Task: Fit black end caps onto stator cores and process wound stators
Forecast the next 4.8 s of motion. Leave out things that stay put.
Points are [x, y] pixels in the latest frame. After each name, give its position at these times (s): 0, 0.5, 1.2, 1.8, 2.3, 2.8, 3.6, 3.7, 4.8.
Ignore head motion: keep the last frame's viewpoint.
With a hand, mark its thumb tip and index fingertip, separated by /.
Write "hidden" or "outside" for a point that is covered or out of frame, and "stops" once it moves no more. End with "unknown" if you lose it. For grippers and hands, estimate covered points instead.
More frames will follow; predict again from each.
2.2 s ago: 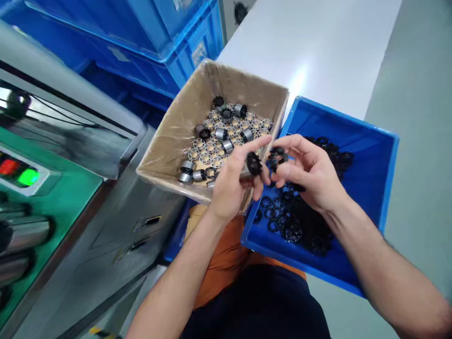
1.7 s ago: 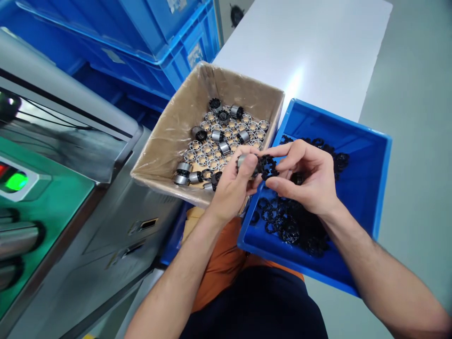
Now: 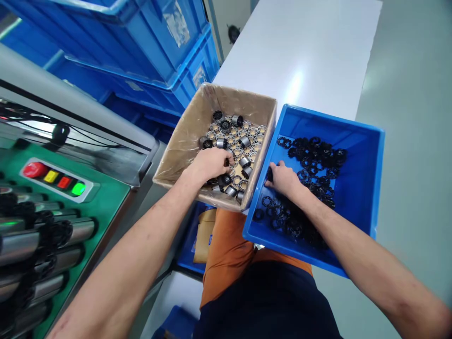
silver stator core: hidden hidden [243, 178] [241, 170] [244, 167] [241, 169] [241, 181] [242, 181] hidden
silver stator core: hidden hidden [249, 159] [247, 174] [246, 187] [242, 186] [235, 168] [237, 165] [224, 156]
black end cap: hidden hidden [267, 167] [258, 168] [249, 166] [248, 169] hidden hidden hidden
handful of black end caps: [271, 174] [285, 161] [283, 159] [278, 164] [272, 168] [270, 172] [284, 165] [283, 165] [290, 144]
left hand: [226, 168]/[230, 165] [233, 162]/[233, 167] [247, 143]/[250, 157] [263, 165]/[250, 164] [238, 151]/[252, 150] [240, 159]/[251, 149] [242, 145]/[241, 147] [239, 145]/[243, 141] [240, 157]/[236, 155]
right hand: [267, 183]/[268, 170] [273, 156]/[276, 151] [262, 173]/[269, 154] [256, 181]/[258, 160] [243, 182]/[253, 162] [245, 183]/[250, 170] [256, 172]/[269, 167] [252, 174]/[269, 169] [266, 142]/[284, 154]

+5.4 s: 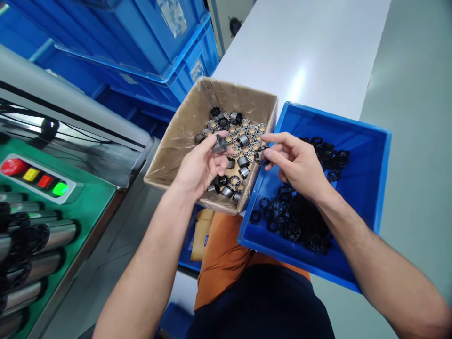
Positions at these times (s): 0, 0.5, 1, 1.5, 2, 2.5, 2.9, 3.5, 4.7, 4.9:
silver stator core: [220, 144] [243, 168] [246, 170] [227, 166] [242, 167] [246, 169] [247, 171] [233, 162] hidden hidden
black end cap: [261, 155] [258, 166] [252, 170] hidden hidden hidden hidden hidden hidden hidden
black end cap: hidden hidden hidden [290, 154] [256, 165] [254, 168] [254, 170] hidden hidden hidden
left hand: [222, 133]/[226, 137] [234, 151]/[253, 154] [240, 155]/[261, 157] [240, 148]/[249, 158] [235, 148]/[251, 162] [240, 153]/[258, 157] [242, 155]/[259, 161] [242, 161]/[243, 160] [225, 155]/[226, 148] [243, 156]/[237, 146]
right hand: [260, 153]/[261, 146] [258, 162]/[255, 156] [257, 166]/[250, 172] [280, 135]/[285, 149] [251, 161]/[257, 156] [256, 165]/[257, 164] [257, 165]/[257, 163] [275, 178]/[273, 166] [273, 218]/[265, 201] [273, 216]/[262, 210]

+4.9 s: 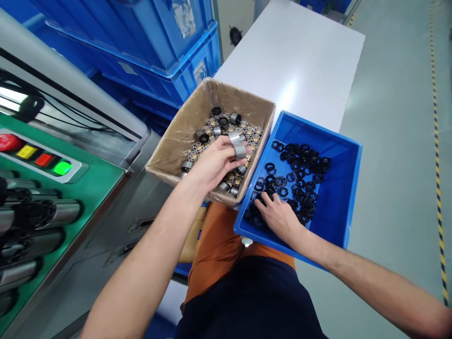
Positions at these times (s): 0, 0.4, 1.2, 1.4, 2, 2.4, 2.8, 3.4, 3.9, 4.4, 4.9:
silver stator core: [239, 151] [232, 165] [234, 160] [236, 161] [245, 163] [246, 166] [247, 169] [238, 176] [243, 179] stops
silver stator core: [234, 138] [238, 151] hidden hidden [242, 180] [241, 181] [243, 183] [244, 163] [247, 161] [249, 164] [251, 166]
black end cap: hidden hidden [255, 159] [254, 163] [251, 163] [252, 166] [253, 170] hidden hidden hidden hidden
handful of black end caps: [262, 199] [283, 187] [274, 165] [274, 166] [271, 169] [273, 170] [275, 175] [276, 169] [279, 167] [278, 170] [278, 172]
left hand: [246, 151]/[240, 142] [241, 136]/[239, 145] [258, 152]/[244, 157] [260, 158]/[248, 160] [245, 146]/[257, 146] [248, 150]/[258, 148] [249, 155]/[256, 153] [249, 143]/[251, 153] [249, 151]/[254, 158] [248, 149]/[259, 157] [249, 152]/[265, 160]
right hand: [265, 211]/[255, 205] [272, 186]/[272, 186] [253, 171]/[261, 162] [253, 169]/[254, 164] [248, 175]/[252, 159] [248, 179]/[251, 164] [247, 182]/[251, 169] [255, 175]/[260, 165] [259, 166]/[259, 160] [260, 165]/[256, 166] [261, 165]/[258, 166]

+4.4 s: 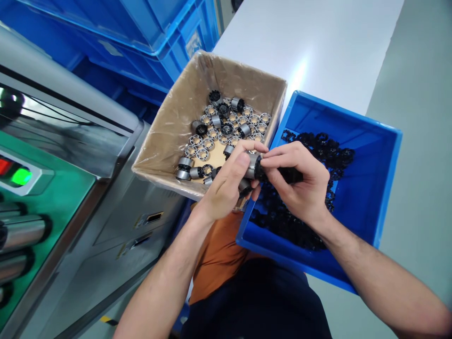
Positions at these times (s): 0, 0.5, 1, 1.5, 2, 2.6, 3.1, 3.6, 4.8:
handful of black end caps: [291, 174] [290, 177] [288, 170] [293, 153] [297, 172] [288, 169] [291, 170] [295, 165] hidden
silver stator core: hidden hidden hidden [212, 154] [245, 163] [248, 163] [250, 165] hidden [252, 165]
left hand: [249, 147]/[265, 155] [251, 150]/[273, 159] [251, 145]/[256, 147] [228, 139]/[217, 131] [242, 133]/[265, 148] [245, 142]/[262, 148] [248, 156]/[262, 145] [260, 151]/[268, 165] [249, 147]/[261, 150]
right hand: [266, 165]/[261, 169] [268, 166]/[264, 169] [264, 159]/[261, 160] [266, 150]/[274, 140] [257, 186]/[276, 180] [249, 179]/[259, 154] [249, 177]/[258, 158] [266, 161]/[272, 153] [256, 179]/[260, 154]

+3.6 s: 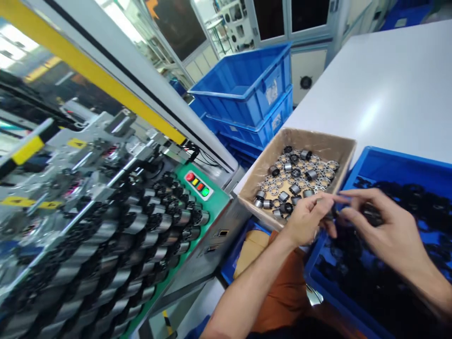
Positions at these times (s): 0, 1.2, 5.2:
left hand: [334, 196]/[340, 208] [324, 192]/[332, 194] unknown
right hand: [338, 204]/[344, 199] [329, 218]/[333, 198] unknown

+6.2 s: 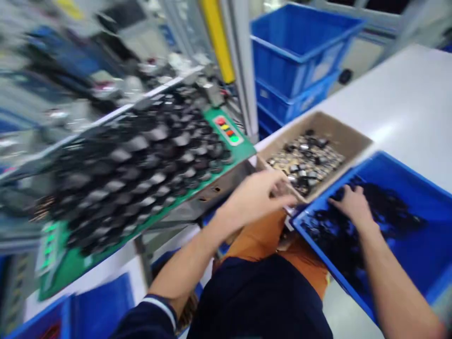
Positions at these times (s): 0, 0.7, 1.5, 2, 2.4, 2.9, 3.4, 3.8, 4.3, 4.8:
silver stator core: hidden hidden hidden [317, 171] [334, 176] [333, 177] [335, 177] [337, 179] [319, 187] hidden
silver stator core: hidden hidden hidden [326, 175] [326, 178] [326, 183] [326, 189] [327, 190] [324, 166] [333, 176]
black end cap: hidden hidden hidden hidden hidden hidden hidden hidden [365, 175] [356, 181]
handful of black end caps: hidden [331, 195] [341, 194] [359, 186] [363, 183] [367, 186] [361, 187] [362, 192] [357, 196] [368, 202]
left hand: [300, 200]/[292, 188] [292, 157]/[295, 149] [283, 162]/[287, 161] [329, 155]/[327, 161] [354, 180]/[342, 184] [353, 189]/[335, 181] [347, 164]/[352, 169] [349, 166]/[351, 171] [349, 161]/[334, 169] [359, 181]/[336, 180]

